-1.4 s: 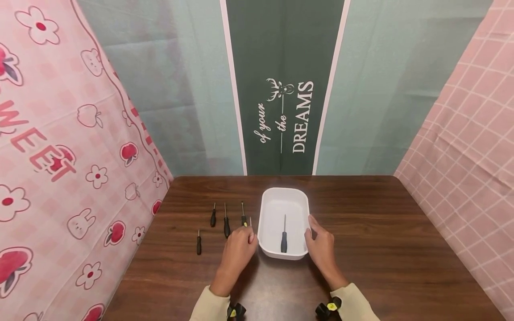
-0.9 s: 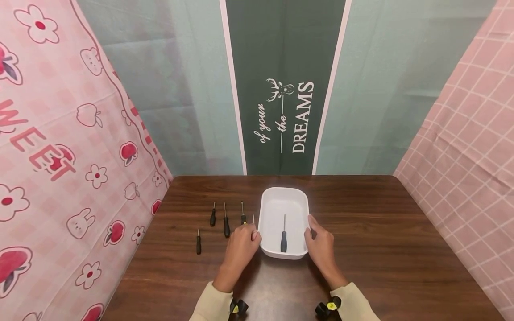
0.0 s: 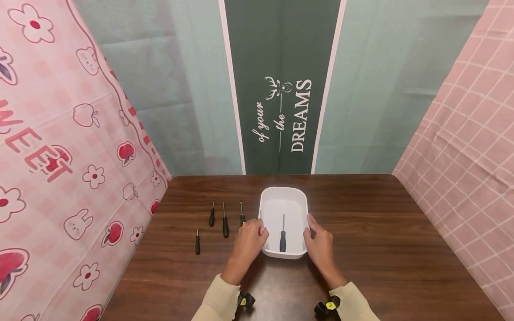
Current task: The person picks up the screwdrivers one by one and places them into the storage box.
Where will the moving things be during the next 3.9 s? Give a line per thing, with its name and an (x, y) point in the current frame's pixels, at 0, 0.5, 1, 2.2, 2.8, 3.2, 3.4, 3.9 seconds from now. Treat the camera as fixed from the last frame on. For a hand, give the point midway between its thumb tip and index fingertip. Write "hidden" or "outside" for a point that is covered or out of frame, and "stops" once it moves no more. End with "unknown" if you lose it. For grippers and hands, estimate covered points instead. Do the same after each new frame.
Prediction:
dark-handled screwdriver: (262, 220) (263, 218) (264, 218) (270, 218) (273, 219) (275, 219) stops
left hand: (267, 235) (268, 234) (270, 234) (275, 233) (279, 234) (280, 234) stops

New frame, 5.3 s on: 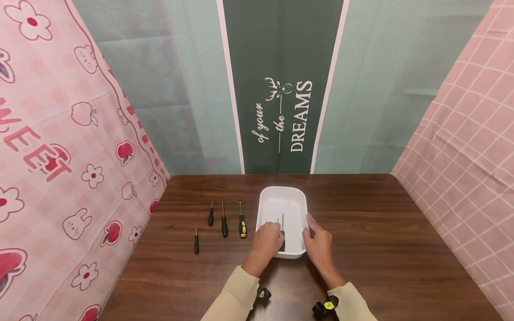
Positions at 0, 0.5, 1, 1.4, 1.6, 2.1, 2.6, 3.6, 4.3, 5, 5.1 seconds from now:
dark-handled screwdriver: (278, 223) (279, 223) hidden hidden hidden (283, 242) (284, 240) stops
left hand: (283, 238) (284, 239) (284, 240) (285, 241) (285, 242) (286, 240) (287, 240) (285, 230) (262, 227) (246, 235) (245, 235)

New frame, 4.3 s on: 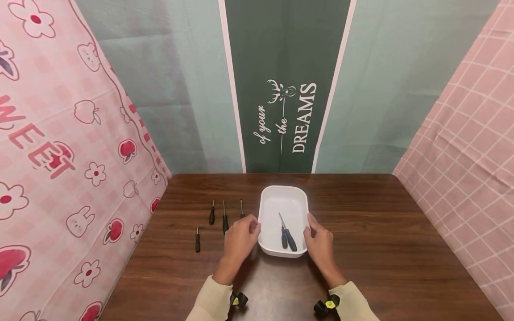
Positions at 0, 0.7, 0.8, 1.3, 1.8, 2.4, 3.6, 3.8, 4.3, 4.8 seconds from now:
left hand: (263, 227) (247, 234) (246, 235) (238, 236) (227, 236) (219, 236) (203, 237) (201, 239) (200, 244) (201, 245)

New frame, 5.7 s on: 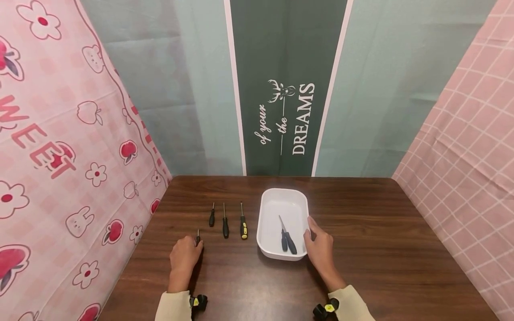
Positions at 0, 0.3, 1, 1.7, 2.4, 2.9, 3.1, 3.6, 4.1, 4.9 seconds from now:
small slim black screwdriver: (198, 239) (198, 239) (196, 238) (195, 237) (195, 232) (200, 230) (202, 230) (206, 227) (208, 225) (216, 223)
left hand: (201, 251) (201, 251) (199, 249) (197, 247) (197, 241) (204, 239) (205, 237) (211, 235) (213, 233) (221, 232)

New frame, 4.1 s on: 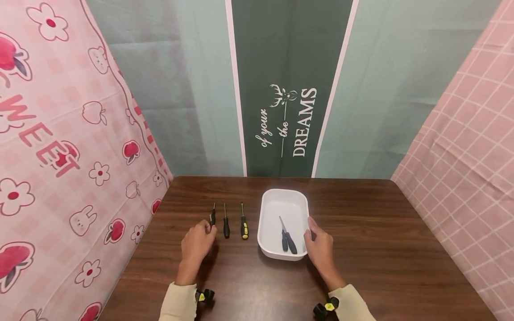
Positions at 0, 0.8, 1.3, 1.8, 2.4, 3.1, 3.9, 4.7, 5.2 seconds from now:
small slim black screwdriver: (210, 224) (218, 222) (223, 222) (227, 223) (232, 223) (236, 223) (239, 221) (245, 220) (252, 221)
left hand: (215, 233) (223, 231) (227, 231) (231, 232) (236, 232) (239, 232) (243, 230) (249, 230) (255, 231)

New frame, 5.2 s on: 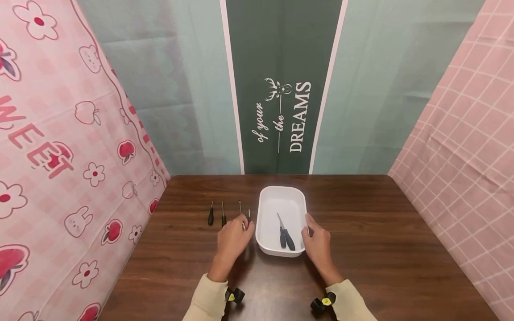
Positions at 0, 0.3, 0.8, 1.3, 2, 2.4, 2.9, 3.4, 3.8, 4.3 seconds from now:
small slim black screwdriver: (249, 219) (253, 219) (257, 218) (260, 219) (264, 218) (266, 217) (271, 217) (275, 219) (277, 220) (278, 222)
left hand: (253, 229) (257, 228) (261, 228) (264, 227) (268, 227) (271, 225) (275, 225) (280, 226) (282, 228) (283, 230)

